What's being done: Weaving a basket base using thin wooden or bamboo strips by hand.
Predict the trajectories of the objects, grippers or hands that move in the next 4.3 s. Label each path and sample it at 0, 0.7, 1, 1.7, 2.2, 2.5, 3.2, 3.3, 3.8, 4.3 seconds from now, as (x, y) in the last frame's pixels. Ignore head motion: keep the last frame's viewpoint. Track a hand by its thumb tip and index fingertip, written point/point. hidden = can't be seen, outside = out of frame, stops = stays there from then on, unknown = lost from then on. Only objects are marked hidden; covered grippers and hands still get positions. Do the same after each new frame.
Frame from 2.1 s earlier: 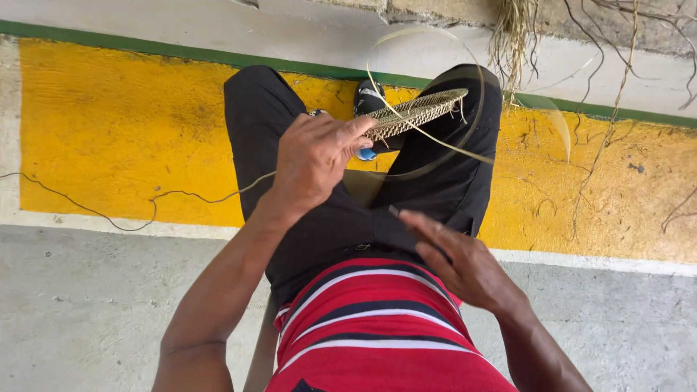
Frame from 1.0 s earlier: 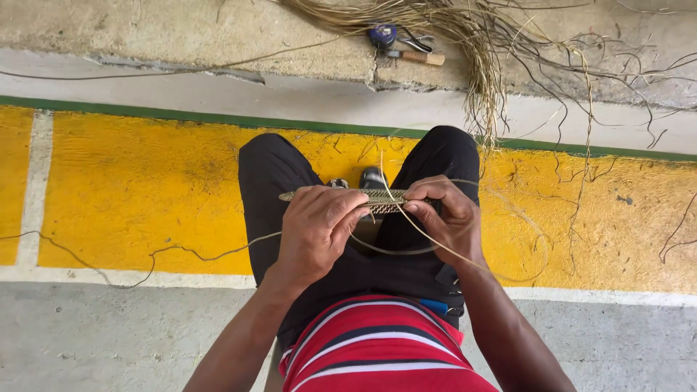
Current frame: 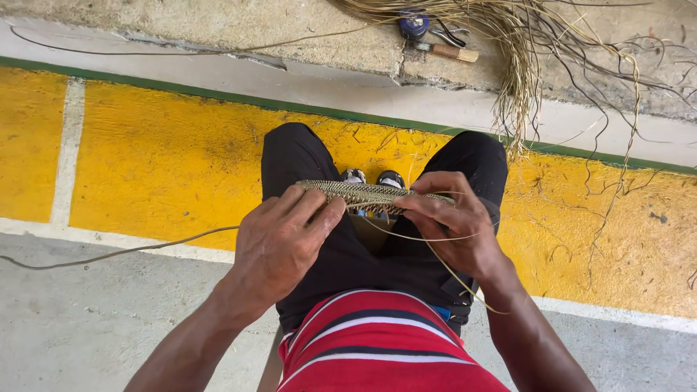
round woven basket base: (372, 197) (362, 200) (367, 201) (378, 202) (386, 204) (389, 207) (393, 199) (393, 198) (379, 194) (381, 192)
thin pale weaving strip: (430, 248) (424, 256) (460, 225) (467, 219) (428, 240) (428, 241) (434, 226) (430, 226) (438, 232) (430, 216)
left hand: (327, 220)/(340, 205) (345, 203)/(352, 192) (354, 201)/(357, 191) (363, 210)/(363, 197) (382, 232)/(384, 210) (387, 221)/(397, 205) (401, 202)/(403, 190) (404, 198)/(404, 184) (405, 185)/(403, 177) (409, 185)/(406, 179)
right hand: (412, 217)/(403, 202) (397, 217)/(385, 200) (395, 221)/(378, 202) (410, 229)/(398, 206) (431, 222)/(436, 214) (425, 219)/(434, 209) (430, 191)/(435, 178) (427, 180)/(431, 169) (446, 188)/(439, 179) (420, 132)/(418, 137)

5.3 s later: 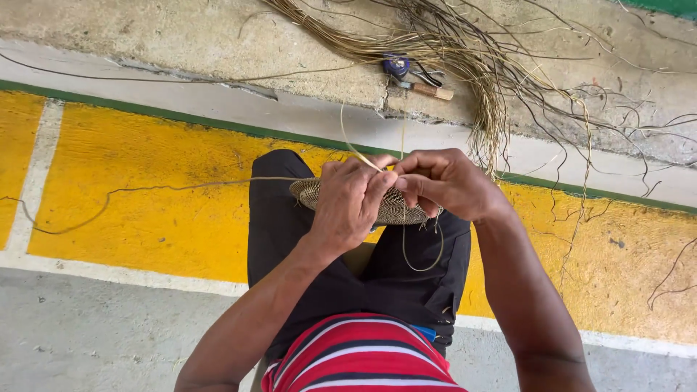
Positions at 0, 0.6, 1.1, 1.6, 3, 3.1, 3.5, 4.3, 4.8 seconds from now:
thin pale weaving strip: (404, 223) (418, 142) (398, 132) (397, 132) (400, 221) (398, 223) (404, 223) (410, 233) (416, 244)
left hand: (393, 179)/(391, 161) (388, 184)/(383, 171) (389, 186)/(379, 168) (390, 188)/(379, 169) (386, 196)/(388, 186) (386, 201)/(388, 189) (393, 203)/(393, 192) (385, 204)/(409, 188) (387, 207)/(411, 190)
right hand: (404, 178)/(395, 176) (424, 197)/(430, 188) (406, 190)/(409, 188) (406, 185)/(411, 184) (416, 208)/(416, 200) (413, 210)/(416, 202) (416, 185)/(413, 183) (404, 147)/(405, 153) (411, 165)/(412, 152)

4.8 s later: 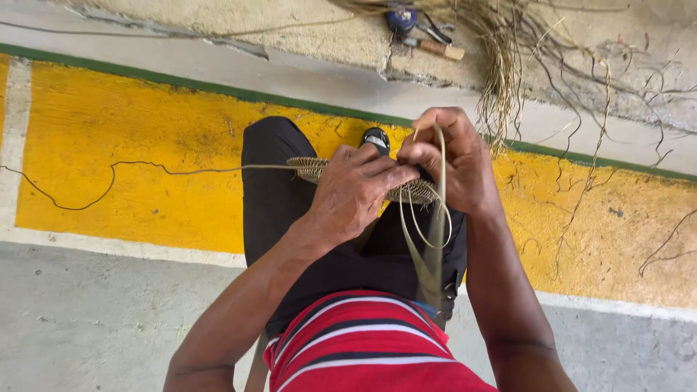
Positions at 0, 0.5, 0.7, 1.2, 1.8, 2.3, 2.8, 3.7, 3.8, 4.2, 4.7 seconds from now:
thin pale weaving strip: (419, 226) (419, 122) (413, 178) (424, 130) (439, 198) (427, 194) (433, 84) (443, 215) (439, 214) (442, 170) (412, 214)
left hand: (389, 186)/(417, 168) (388, 181)/(416, 164) (392, 178)/(416, 163) (390, 174)/(409, 157) (388, 178)/(413, 158) (385, 174)/(412, 158) (385, 171)/(414, 154) (390, 162)/(405, 137) (388, 162)/(404, 135) (390, 161)/(397, 141) (390, 182)/(392, 171)
right hand: (419, 141)/(421, 126) (433, 86)/(421, 59) (424, 123)/(416, 127) (495, 6)/(469, 22) (415, 160)/(408, 153) (432, 128)/(416, 99) (492, 14)/(475, 28) (423, 171)/(428, 166) (422, 169)/(427, 164) (403, 174)/(406, 166) (398, 133)/(389, 137)

